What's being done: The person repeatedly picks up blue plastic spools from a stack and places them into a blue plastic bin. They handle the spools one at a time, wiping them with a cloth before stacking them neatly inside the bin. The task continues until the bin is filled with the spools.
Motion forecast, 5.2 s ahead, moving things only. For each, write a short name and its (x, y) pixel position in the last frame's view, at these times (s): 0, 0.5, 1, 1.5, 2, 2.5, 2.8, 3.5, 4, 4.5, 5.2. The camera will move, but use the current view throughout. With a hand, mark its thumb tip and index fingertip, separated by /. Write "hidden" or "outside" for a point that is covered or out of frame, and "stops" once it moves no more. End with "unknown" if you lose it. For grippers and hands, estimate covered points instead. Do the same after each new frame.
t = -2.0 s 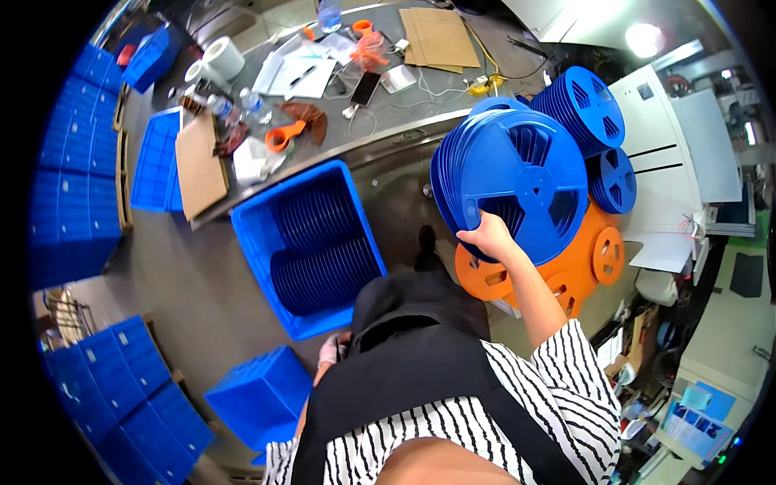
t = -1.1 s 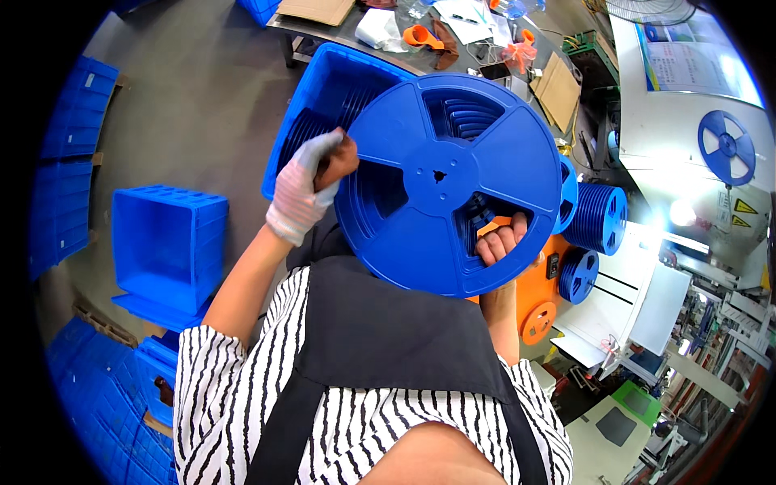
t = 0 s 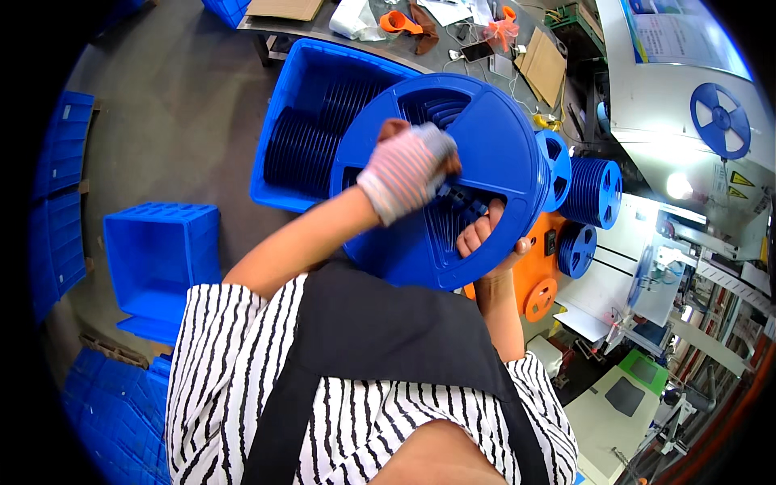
stack of blue plastic spools: (443, 184) (444, 183) (455, 183) (449, 191) (454, 205) (455, 193) (457, 191) (471, 206) (477, 212) (477, 198) (475, 207)
brown wiping cloth: (412, 142) (420, 145) (353, 146) (338, 179) (321, 212) (258, 213) (262, 210) (285, 160) (298, 159) (377, 156) (332, 209)
blue plastic spool: (435, 177) (438, 175) (446, 174) (443, 180) (428, 174) (306, 110) (319, 111) (298, 106) (314, 115) hidden hidden
blue plastic spool: hidden hidden hidden hidden (457, 212) (444, 180) (445, 180) (463, 194) (471, 199) (474, 194) (404, 138)
left hand: (451, 162)/(452, 157) (449, 156)/(451, 157) (340, 155)/(355, 127) (348, 223)/(363, 210) (326, 221)/(344, 205) (244, 182)/(253, 164) (250, 180)/(258, 162) (291, 136)/(283, 131) (303, 137)/(297, 122) (376, 190)/(400, 196) (335, 189)/(347, 183)
right hand: (526, 249)/(501, 226) (527, 244)/(502, 225) (541, 260)/(521, 245) (543, 249)/(522, 238) (538, 190)/(507, 170) (522, 205)/(501, 191) (522, 207)/(501, 193) (528, 233)/(513, 216) (530, 248)/(518, 231) (546, 268)/(532, 260) (524, 224)/(502, 200)

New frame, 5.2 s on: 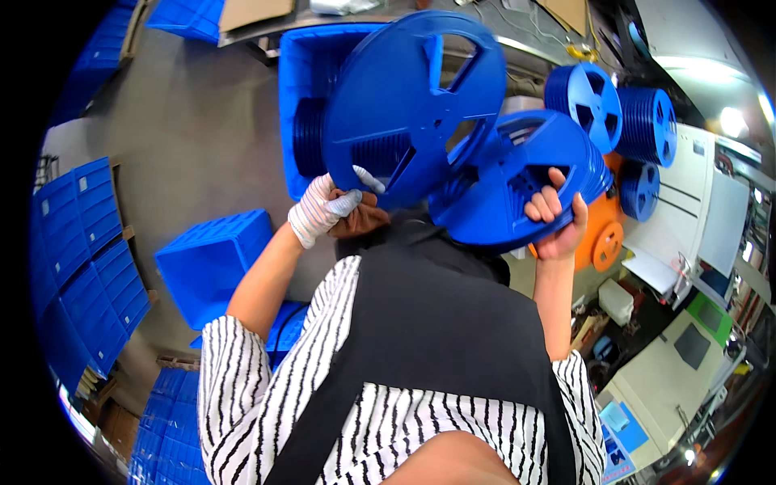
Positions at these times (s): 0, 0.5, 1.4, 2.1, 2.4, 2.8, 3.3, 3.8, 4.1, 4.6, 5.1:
stack of blue plastic spools: (523, 182) (511, 170) (516, 174) (519, 152) (511, 157) (522, 175) (502, 159) (507, 168) (510, 172) stops
brown wiping cloth: (360, 217) (323, 217) (317, 160) (390, 149) (371, 165) (338, 194) (326, 201) (307, 164) (316, 155) (310, 149) (317, 145)
blue plastic spool: (422, 116) (364, 109) (311, 103) hidden hidden hidden hidden hidden hidden hidden hidden
blue plastic spool: (514, 172) (498, 158) (503, 160) (514, 143) (502, 138) (392, 88) (362, 92) (297, 107) (307, 103) (296, 96) (307, 101)
blue plastic spool: hidden hidden hidden hidden hidden (510, 167) (488, 146) (492, 155) (496, 159) (496, 156) (503, 159)
left hand: (359, 195)/(369, 184) (310, 189)/(316, 170) (309, 137)/(301, 122) (405, 176)/(428, 167) (393, 182)/(414, 168) (320, 160)/(332, 146) (303, 169)/(312, 154) (297, 144)/(292, 139) (303, 135)/(297, 131) (294, 130)/(293, 130) (308, 133)/(295, 118)
right hand: (582, 197)/(552, 169) (573, 190)/(549, 167) (574, 201)/(556, 181) (616, 235)/(597, 228) (616, 207)/(590, 181) (568, 172)/(545, 151) (554, 168)/(537, 154) (556, 184)/(541, 167) (557, 190)/(544, 174) (556, 192)/(544, 175) (570, 208)/(554, 192)

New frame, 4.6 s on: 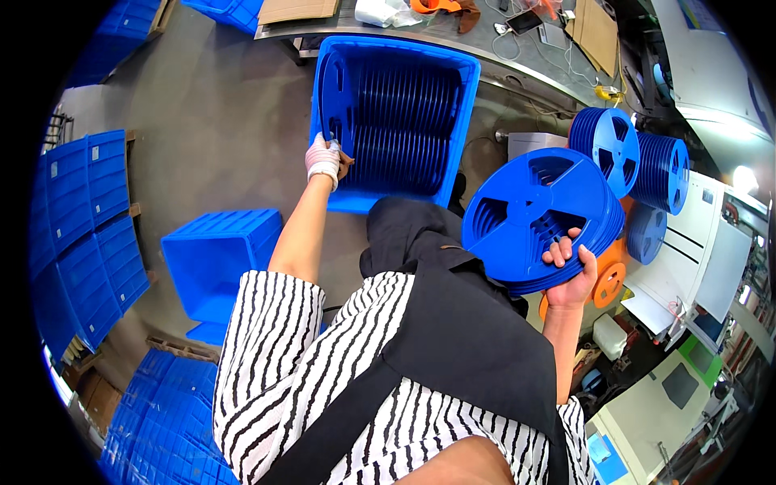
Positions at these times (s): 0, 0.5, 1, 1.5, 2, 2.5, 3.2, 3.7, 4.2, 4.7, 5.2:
stack of blue plastic spools: (544, 222) (550, 226) (537, 200) (524, 200) (524, 203) (525, 206) (520, 206) (522, 214) (531, 225) (530, 222) (539, 222)
brown wiping cloth: (344, 162) (350, 159) (408, 164) (390, 178) (501, 181) (486, 169) hidden hidden (350, 248) (344, 238) (335, 181)
blue plastic spool: (533, 206) (541, 212) (537, 197) (526, 198) (521, 195) (522, 200) (514, 194) (504, 196) (415, 140) (392, 136) (328, 116)
left hand: (331, 141)/(329, 141) (344, 146)/(331, 128) (415, 203)/(446, 203) (401, 213)/(426, 211) (553, 166)/(544, 159) (561, 181)/(548, 171) (400, 217)/(435, 211) (393, 224)/(412, 210) (342, 210)/(351, 196) (336, 200)/(341, 188) (324, 153)/(319, 148)
right hand: (583, 248)/(573, 230) (594, 265)/(582, 249) (623, 289)/(603, 282) (623, 277)/(601, 271) (616, 273)/(588, 267) (609, 280)/(583, 275) (621, 265)/(596, 264) (624, 245)/(593, 229) (595, 235)/(575, 227) (590, 238)/(574, 235) (586, 245)/(571, 243)

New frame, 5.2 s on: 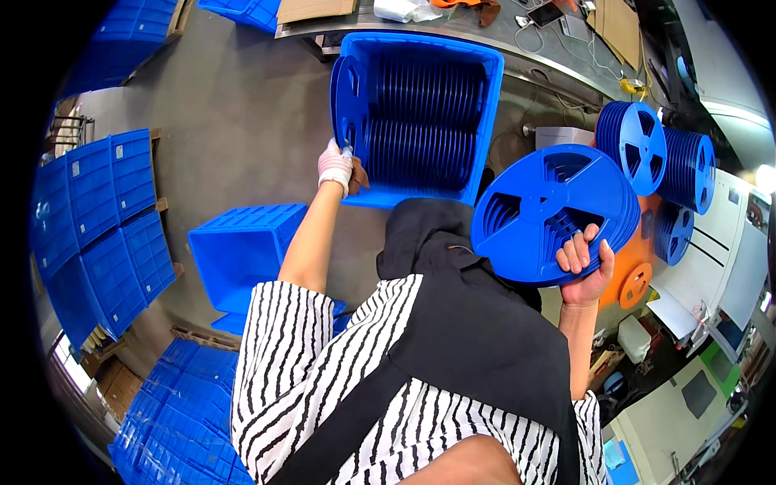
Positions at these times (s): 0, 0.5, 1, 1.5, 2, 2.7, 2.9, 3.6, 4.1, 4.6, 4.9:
stack of blue plastic spools: (558, 216) (566, 226) (569, 206) (553, 210) (527, 208) (531, 219) (534, 212) (536, 220) (534, 217) (541, 204) (549, 203)
brown wiping cloth: (358, 176) (370, 170) (438, 170) (412, 172) (505, 161) (503, 165) (517, 171) (544, 206) (514, 202) (460, 203) (471, 197)
blue plastic spool: (547, 204) (558, 214) (568, 199) (550, 194) (522, 197) (527, 208) (529, 202) (531, 208) (527, 205) (531, 187) (539, 181)
left hand: (346, 148)/(341, 144) (357, 145)/(346, 133) (435, 189)/(459, 173) (430, 204)/(453, 199) (557, 154)/(549, 145) (553, 150)/(546, 141) (553, 195)/(545, 165) (518, 230)/(543, 222) (489, 218)/(511, 205) (432, 232)/(470, 213) (447, 216)/(486, 214)
right hand: (606, 240)/(591, 237) (611, 257)/(598, 252) (648, 293)/(628, 292) (646, 281)/(627, 279) (617, 290)/(589, 287) (605, 291)/(580, 290) (607, 293)/(584, 290) (605, 282)/(585, 282) (607, 281)/(588, 280) (643, 249)/(623, 249) (662, 209)/(629, 202)

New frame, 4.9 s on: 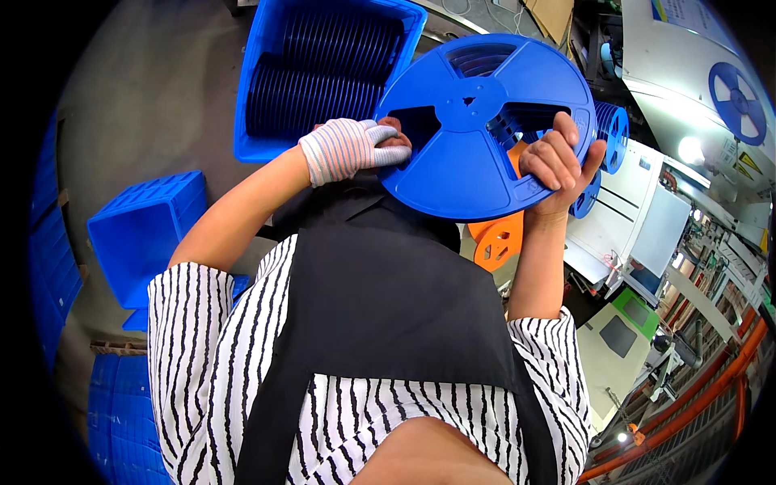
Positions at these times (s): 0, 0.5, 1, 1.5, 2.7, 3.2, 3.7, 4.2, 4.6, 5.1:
stack of blue plastic spools: (486, 131) (504, 129) (480, 132) (497, 122) (497, 129) (497, 131) (478, 148) (483, 138) (466, 130) (449, 150)
brown wiping cloth: (390, 133) (311, 145) (259, 154) (264, 162) (379, 86) (374, 88) (232, 67) (274, 185) (255, 184) hidden
blue plastic spool: (473, 112) (378, 80) (343, 76) (373, 91) (406, 121) (402, 124) (399, 112) (420, 88) (383, 76) (264, 69)
blue plastic spool: hidden (492, 124) (468, 125) hidden hidden hidden hidden hidden hidden (438, 145)
left hand: (363, 155)/(407, 150) (305, 133)/(318, 113) (250, 142)/(268, 141) (252, 149)/(277, 156) (409, 98)/(400, 85) (403, 94)/(401, 89) (258, 27)/(255, 25) (273, 128)/(303, 97) (247, 128)/(279, 104) (250, 111)/(254, 99)
right hand: (603, 141)/(570, 132) (553, 111)/(532, 106) (533, 132)/(511, 123) (513, 123)/(500, 111) (503, 162)/(491, 137) (501, 163)/(490, 140) (514, 168)/(504, 141) (518, 149)/(498, 131) (501, 125)/(478, 112) (481, 150)/(466, 146)

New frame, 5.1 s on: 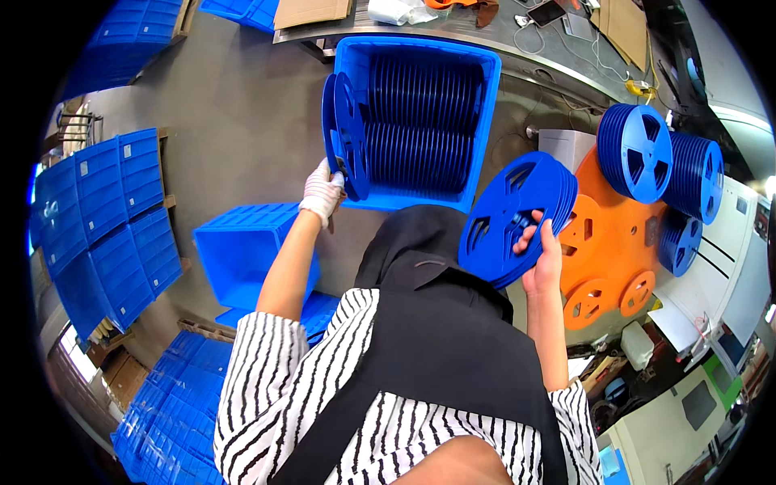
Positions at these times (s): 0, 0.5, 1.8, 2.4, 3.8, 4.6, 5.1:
stack of blue plastic spools: (518, 219) (505, 232) (513, 230) (543, 252) (510, 256) (508, 266) (528, 247)
brown wiping cloth: hidden hidden (404, 169) (388, 222) (315, 190) (351, 150) (364, 160)
blue plastic spool: (347, 136) (359, 110) hidden hidden hidden hidden hidden
blue plastic spool: (507, 215) (494, 228) (513, 217) (486, 153) (371, 132) (346, 106) hidden
left hand: (338, 174)/(342, 163) (345, 138)/(346, 130) (394, 199)/(423, 205) (385, 199)/(405, 190) (311, 162)/(323, 154) (340, 132)/(341, 128) (365, 145)/(370, 118)
right hand: (549, 220)/(536, 214) (525, 247)/(517, 237) (591, 331)/(580, 289) (605, 301)/(582, 258) (561, 279)/(543, 255) (558, 294)/(540, 267) (578, 353)/(569, 322)

